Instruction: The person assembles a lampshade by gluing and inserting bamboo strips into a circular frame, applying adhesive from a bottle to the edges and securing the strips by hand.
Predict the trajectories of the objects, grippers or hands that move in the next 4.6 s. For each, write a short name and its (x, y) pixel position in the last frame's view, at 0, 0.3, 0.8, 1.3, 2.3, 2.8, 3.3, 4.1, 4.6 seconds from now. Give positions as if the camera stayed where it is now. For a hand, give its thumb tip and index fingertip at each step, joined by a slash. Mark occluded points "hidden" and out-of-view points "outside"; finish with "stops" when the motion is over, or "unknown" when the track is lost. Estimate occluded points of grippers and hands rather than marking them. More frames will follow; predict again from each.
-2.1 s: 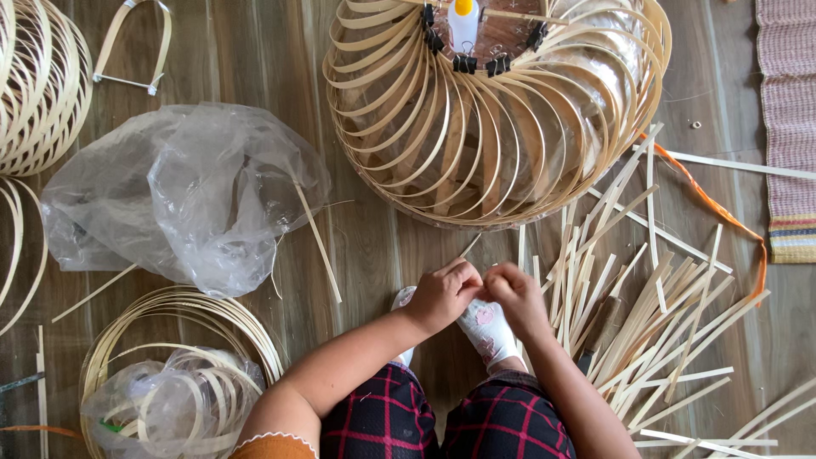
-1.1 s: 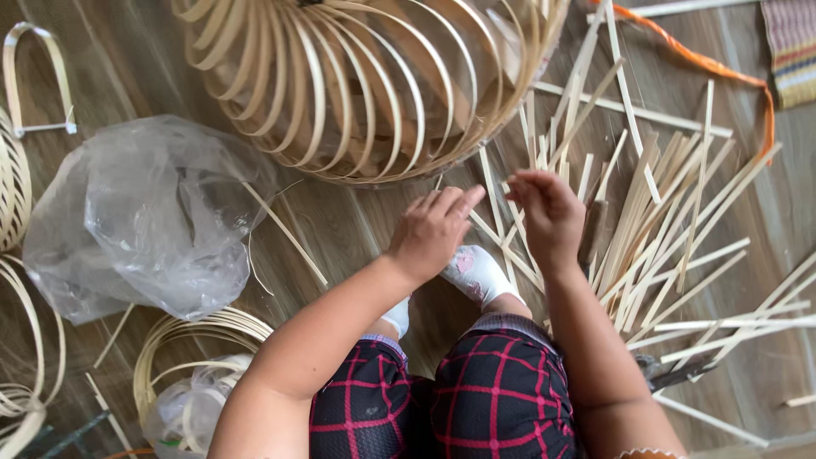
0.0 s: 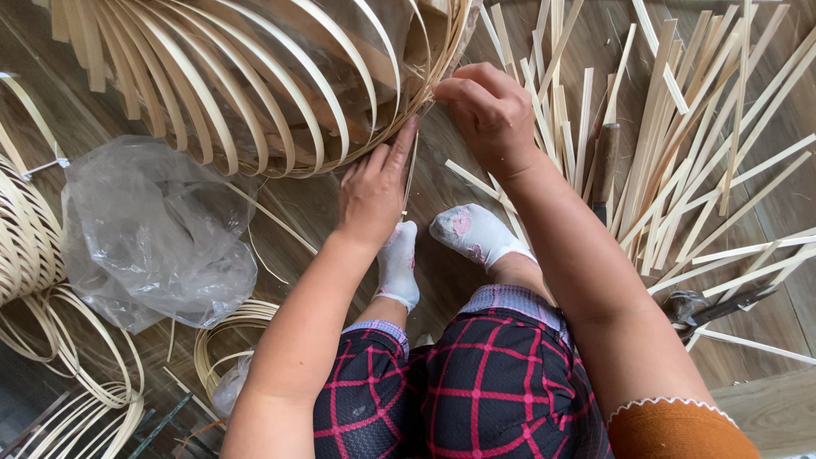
left hand: (396, 165)/(413, 118) (392, 167)/(411, 118) (389, 171)/(414, 120) (399, 168)/(424, 122) (404, 170)/(428, 124) (402, 168)/(427, 125) (404, 167)/(424, 126) (408, 171)/(429, 131) (408, 164)/(435, 124)
right hand: (449, 90)/(441, 89) (440, 102)/(433, 93) (448, 101)/(448, 90) (459, 84)/(462, 81) (446, 112)/(450, 106) (445, 111)/(449, 106) (439, 116)/(440, 108) (454, 102)/(457, 97) (450, 123)/(452, 122)

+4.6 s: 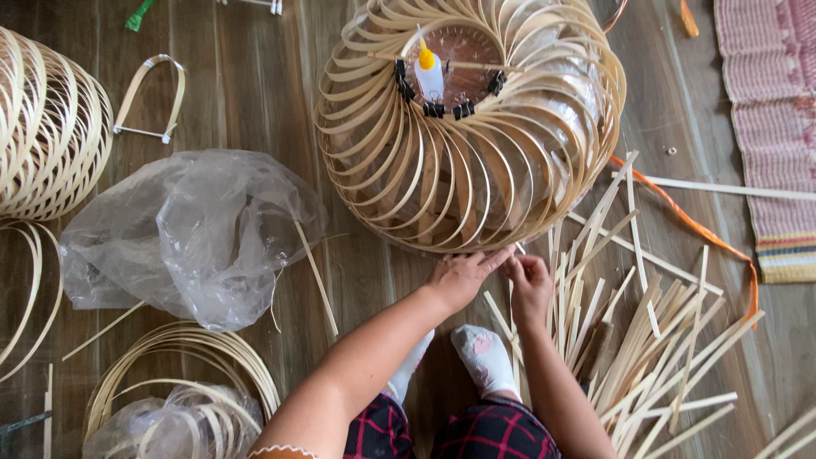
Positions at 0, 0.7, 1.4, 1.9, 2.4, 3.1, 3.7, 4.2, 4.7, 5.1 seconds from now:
left hand: (479, 268)/(516, 250) (479, 269)/(514, 248) (489, 264)/(518, 245) (481, 262)/(516, 240) (480, 260)/(514, 238) (474, 268)/(507, 246) (477, 271)/(500, 243) (476, 272)/(505, 248) (474, 269)/(508, 245) (476, 267)/(511, 243)
right hand: (517, 257)/(517, 257) (516, 253)/(524, 259) (512, 255)/(516, 261) (515, 256)/(516, 264) (521, 238)/(521, 242) (517, 240)/(518, 244) (526, 246)/(528, 247) (520, 240)/(524, 243) stops

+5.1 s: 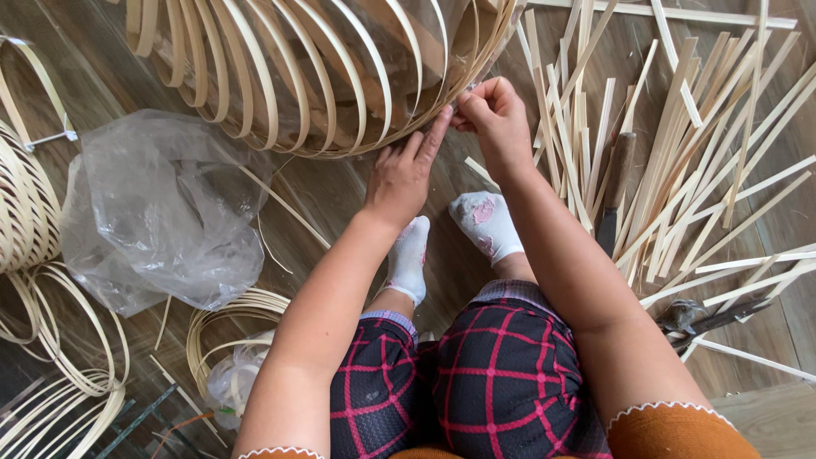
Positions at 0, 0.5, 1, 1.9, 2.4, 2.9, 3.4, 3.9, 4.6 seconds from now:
left hand: (420, 154)/(445, 109) (425, 152)/(444, 106) (386, 181)/(387, 140) (384, 171)/(376, 137) (373, 163)/(356, 134) (369, 159)/(343, 129) (363, 157)/(330, 127) (346, 151)/(316, 116) (338, 148)/(304, 110)
right hand: (466, 92)/(472, 97) (462, 84)/(470, 89) (426, 142)/(409, 122) (422, 150)/(388, 130) (404, 159)/(370, 138) (388, 167)/(341, 147) (375, 166)/(337, 134) (380, 159)/(332, 130) (375, 153)/(325, 121)

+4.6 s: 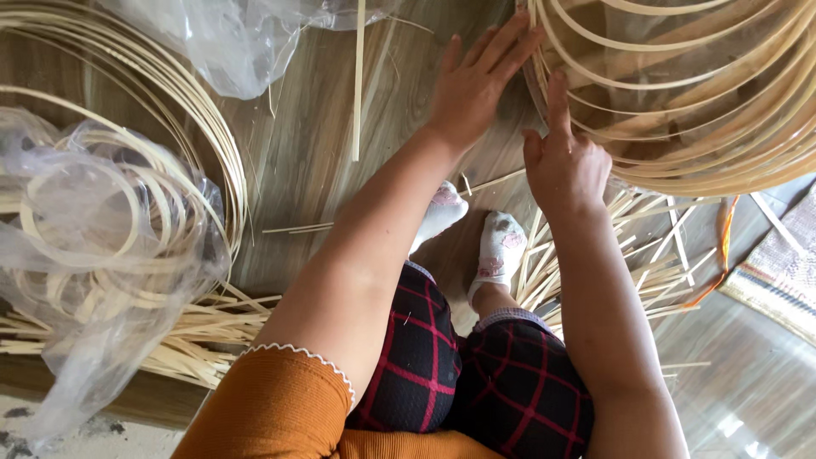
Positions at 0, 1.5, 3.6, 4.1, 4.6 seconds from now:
round bamboo lampshade frame: (676, 87) (666, 89) (670, 77) (645, 18) outside
white glue bottle with yellow cap: hidden hidden hidden (758, 267) (699, 267)
left hand: (482, 82)/(535, 31) (491, 90)/(529, 50) (498, 26)/(497, 12) outside/(491, 8) outside
right hand: (530, 137)/(564, 76) (537, 150)/(570, 103) unknown

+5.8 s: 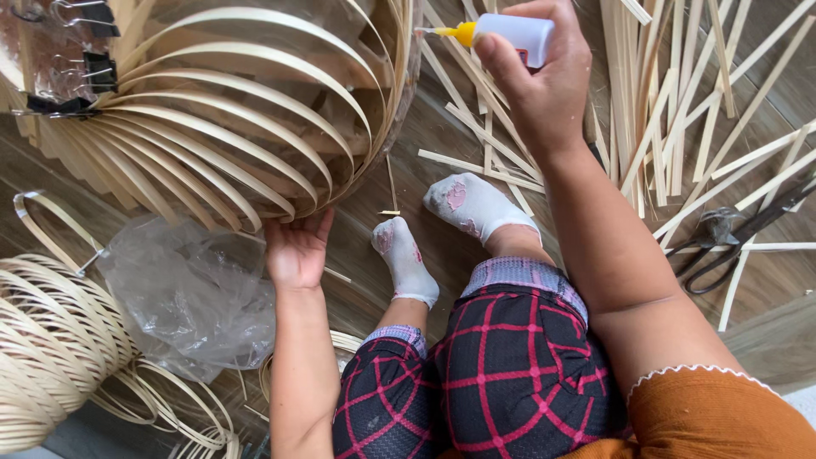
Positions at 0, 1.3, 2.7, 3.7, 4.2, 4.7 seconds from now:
round bamboo lampshade frame: (204, 96) (224, 100) (256, 129) stops
white glue bottle with yellow cap: (507, 38) (510, 53) hidden (468, 88) (444, 103) (413, 122)
left hand: (262, 213)/(281, 189) (259, 215)/(280, 191) (331, 200)/(343, 181) (338, 209)/(343, 196) stops
right hand: (483, 36)/(508, 19) (465, 62)/(491, 43) unknown

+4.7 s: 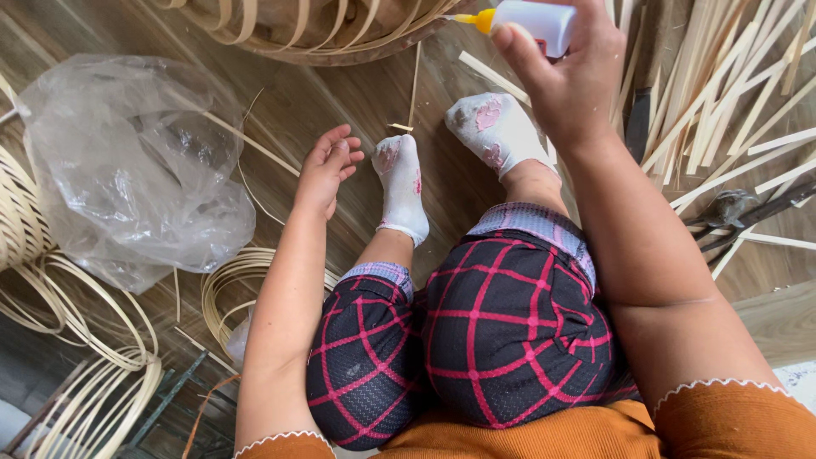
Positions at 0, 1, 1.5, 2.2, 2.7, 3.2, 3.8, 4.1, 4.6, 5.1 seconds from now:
round bamboo lampshade frame: (312, 23) (312, 23) (312, 23) (312, 23) (312, 23) outside outside outside outside outside
white glue bottle with yellow cap: (529, 26) (515, 32) (468, 58) (520, 74) outside outside stops
left hand: (343, 141)/(348, 128) (350, 139)/(354, 126) (354, 137)/(358, 123) (354, 141)/(358, 127) (350, 140)/(355, 129) (272, 85)/(283, 72) (367, 155)/(375, 127) (356, 149)/(365, 131) (375, 175)/(388, 148) (486, 107)/outside
right hand: (509, 33)/(542, 7) (486, 29)/(509, 19) (453, 75)/(464, 42) (522, 94)/(520, 59) outside (575, 59)/(619, 5) outside outside outside outside

